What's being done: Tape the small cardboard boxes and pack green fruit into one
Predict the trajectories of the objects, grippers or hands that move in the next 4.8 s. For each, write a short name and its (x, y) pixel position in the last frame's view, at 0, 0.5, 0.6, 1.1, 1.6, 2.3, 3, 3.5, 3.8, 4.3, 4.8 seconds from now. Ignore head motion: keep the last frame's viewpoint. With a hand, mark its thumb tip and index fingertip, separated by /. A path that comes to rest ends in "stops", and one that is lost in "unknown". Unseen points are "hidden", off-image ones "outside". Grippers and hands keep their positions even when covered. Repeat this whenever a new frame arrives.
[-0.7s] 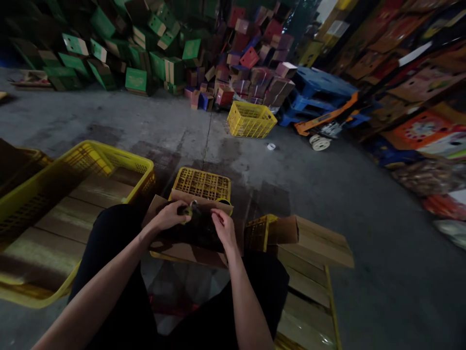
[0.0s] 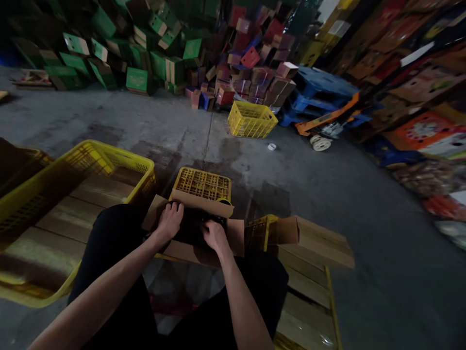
left hand: (174, 222)/(182, 208) (200, 213)/(199, 210) (199, 212)/(197, 210) (200, 209)/(200, 207) (198, 207)/(195, 212) (190, 198)/(197, 203) (198, 218)/(200, 202) (200, 215)/(202, 203) (200, 211)/(199, 205) (197, 206)/(193, 207) (198, 218)/(199, 206)
right hand: (204, 227)/(201, 230) (219, 215)/(217, 214) (217, 215)/(219, 206) (220, 213)/(218, 211) (218, 213)/(216, 210) (217, 217)/(213, 214) (215, 215)/(215, 207) (216, 215)/(215, 208) (220, 214)/(216, 210) stops

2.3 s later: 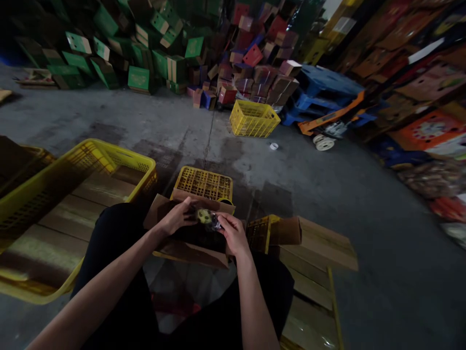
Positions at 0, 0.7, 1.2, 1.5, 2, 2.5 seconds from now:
left hand: (192, 198)/(198, 202) (199, 218)/(201, 201) (201, 214)/(203, 202) (201, 211)/(200, 204) (198, 205)/(194, 207) (199, 218)/(200, 206)

